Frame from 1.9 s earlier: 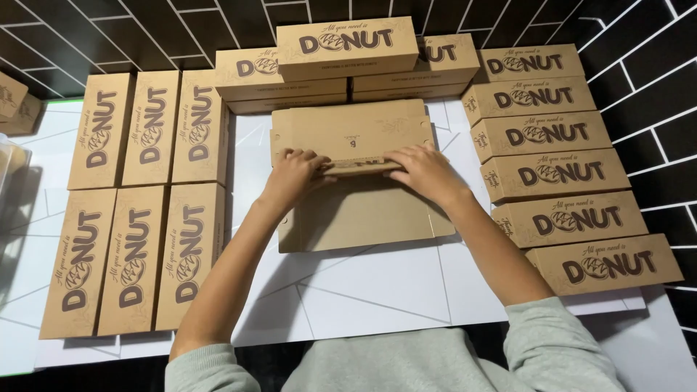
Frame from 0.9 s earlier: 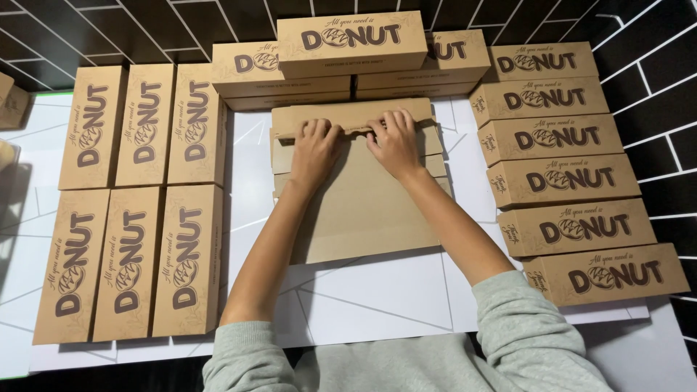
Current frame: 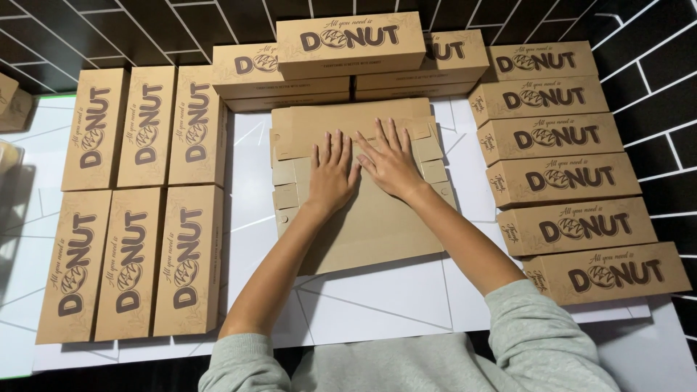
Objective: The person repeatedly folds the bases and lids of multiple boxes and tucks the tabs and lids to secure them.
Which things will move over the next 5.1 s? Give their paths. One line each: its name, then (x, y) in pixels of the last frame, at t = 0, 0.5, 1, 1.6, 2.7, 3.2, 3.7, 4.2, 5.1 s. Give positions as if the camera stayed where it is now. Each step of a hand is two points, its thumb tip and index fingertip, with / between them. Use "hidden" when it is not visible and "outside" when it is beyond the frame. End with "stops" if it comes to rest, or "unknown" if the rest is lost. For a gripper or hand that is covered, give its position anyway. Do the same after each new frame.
left hand: (360, 165)/(349, 138) (345, 159)/(324, 134) (344, 163)/(319, 135) (403, 168)/(398, 132) (401, 160)/(405, 132) (406, 161)/(406, 134) (405, 162)/(402, 133) (392, 164)/(383, 137) (318, 187)/(312, 165)
right hand: (357, 158)/(356, 135) (366, 158)/(371, 131) (375, 153)/(390, 127) (432, 152)/(441, 137) (401, 163)/(406, 148) (407, 156)/(411, 137) (407, 151)/(409, 132) (408, 152)/(408, 135) (323, 170)/(311, 152)

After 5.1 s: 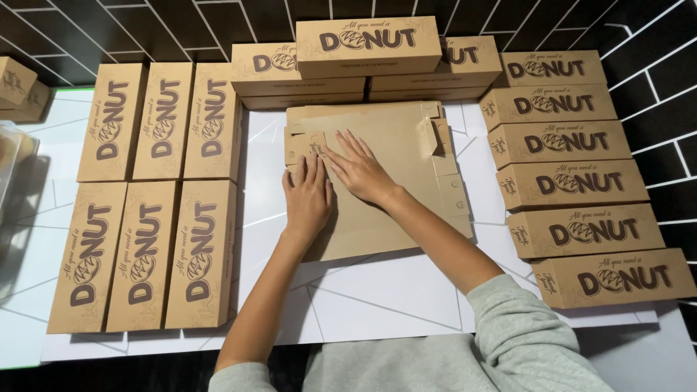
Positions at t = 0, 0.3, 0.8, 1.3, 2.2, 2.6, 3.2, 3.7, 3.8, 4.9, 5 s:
left hand: (327, 181)/(322, 160) (329, 163)/(316, 144) (339, 171)/(318, 154) (344, 187)/(321, 167) (426, 219)/(420, 183) (424, 213)/(422, 182) (425, 219)/(424, 184) (429, 223)/(424, 184) (427, 223)/(423, 184) (345, 249)/(338, 226) (348, 247)/(334, 224)
right hand: (332, 165)/(321, 147) (332, 165)/(319, 145) (332, 163)/(319, 146) (334, 165)/(320, 146) (461, 201)/(465, 191) (431, 224)/(429, 209) (422, 214)/(427, 188) (423, 207)/(426, 185) (425, 213)/(428, 190) (346, 235)/(336, 208) (346, 238)/(333, 215)

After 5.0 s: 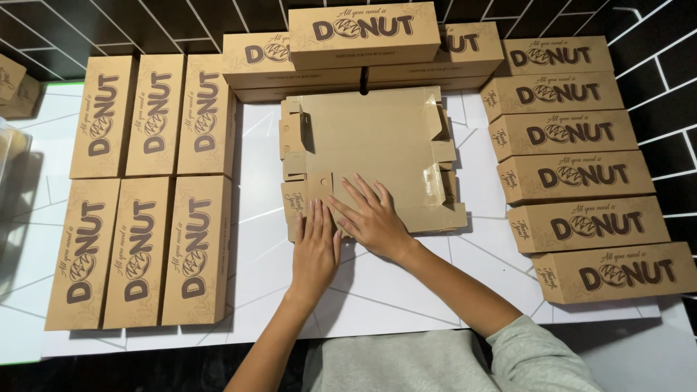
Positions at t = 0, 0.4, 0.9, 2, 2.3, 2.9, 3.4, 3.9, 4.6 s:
brown cardboard donut box: (370, 160) (368, 159) (371, 158) (373, 155) (371, 146) (367, 147) (366, 146) (373, 141) (366, 140)
left hand: (342, 231)/(328, 207) (347, 221)/(325, 196) (355, 216)/(329, 189) (309, 207)/(304, 206) (307, 191)/(304, 190) (434, 191)/(438, 177) (434, 190)/(442, 178) (346, 186)/(355, 165) (290, 180)/(295, 181)
right hand: (339, 221)/(327, 198) (346, 217)/(329, 200) (342, 213)/(331, 197) (438, 198)/(442, 195) (440, 176)/(439, 183) (455, 177)/(459, 159) (451, 174)/(449, 170) (418, 188)/(417, 182) (313, 193)/(299, 177)

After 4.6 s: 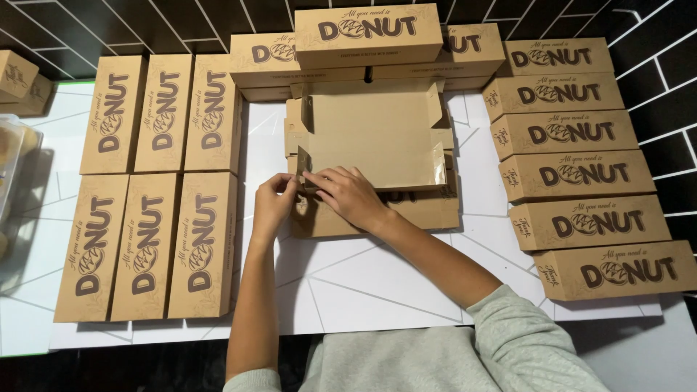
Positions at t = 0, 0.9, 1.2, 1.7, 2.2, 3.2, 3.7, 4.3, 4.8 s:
brown cardboard donut box: (372, 139) (373, 139) (371, 138) (375, 137) (372, 135) (372, 151) (377, 158) stops
left hand: (296, 178)/(301, 180) (308, 186)/(304, 179) (294, 150)/(282, 158) (301, 120)/(324, 142) (316, 123)/(297, 126) (306, 132)/(294, 113) (307, 135)/(311, 125) (302, 136)/(311, 135) (324, 133)/(308, 126)
right hand: (320, 191)/(306, 175) (324, 190)/(314, 175) (453, 134)/(457, 126) (462, 117)/(435, 132) (422, 120)/(441, 113) (441, 126)/(440, 121) (440, 125)/(439, 124) (436, 130)/(423, 128) (427, 134)/(429, 145)

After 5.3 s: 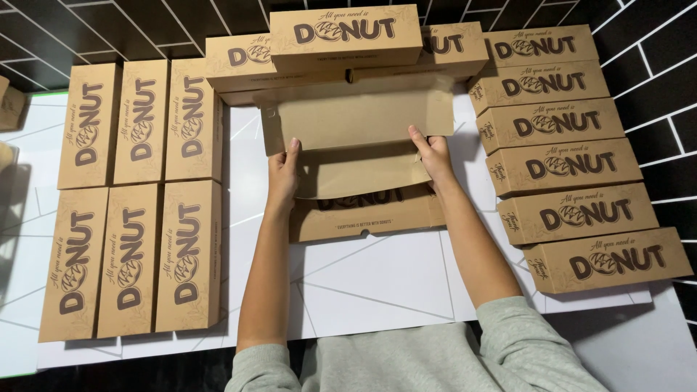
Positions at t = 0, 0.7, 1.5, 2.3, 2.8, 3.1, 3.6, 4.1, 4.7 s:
brown cardboard donut box: (358, 147) (340, 142) (334, 146) (351, 140) (360, 144) (364, 141) (367, 141) (365, 142) (359, 144)
left hand: (294, 146)/(302, 153) (336, 140)/(338, 132) (399, 157)/(399, 145) (302, 132)/(303, 134) (289, 159)/(289, 167) (300, 161)/(292, 165) (304, 169)/(296, 168) (298, 167)/(296, 165) (286, 156)/(271, 153)
right hand: (418, 134)/(419, 135) (400, 139)/(402, 136) (407, 147)/(407, 142) (413, 147)/(420, 147) (428, 124)/(443, 104) (316, 170)/(295, 152) (314, 170)/(296, 154) (321, 174)/(299, 157) (408, 114)/(418, 103)

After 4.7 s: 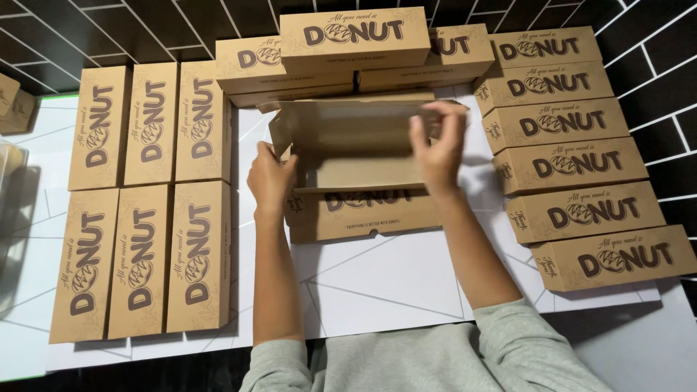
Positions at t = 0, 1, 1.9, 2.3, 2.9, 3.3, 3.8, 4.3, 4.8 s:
brown cardboard donut box: (365, 147) (307, 146) (301, 138) (304, 135) (368, 143) (382, 149) (432, 152) (430, 149) (420, 149)
left hand: (292, 159)/(277, 156) (373, 151)/(364, 151) (377, 149)/(374, 147) (387, 152)/(376, 149) (303, 139)/(258, 97) (311, 144)/(306, 138) (348, 154)/(351, 147) (364, 159)/(360, 147) (349, 159)/(331, 124)
right hand: (415, 117)/(425, 107) (390, 149)/(385, 134) (385, 159)/(383, 144) (382, 152)/(384, 143) (455, 112)/(464, 112) (410, 128)/(416, 134) (373, 158)/(385, 176) (372, 150)/(373, 144) (372, 163)/(351, 146)

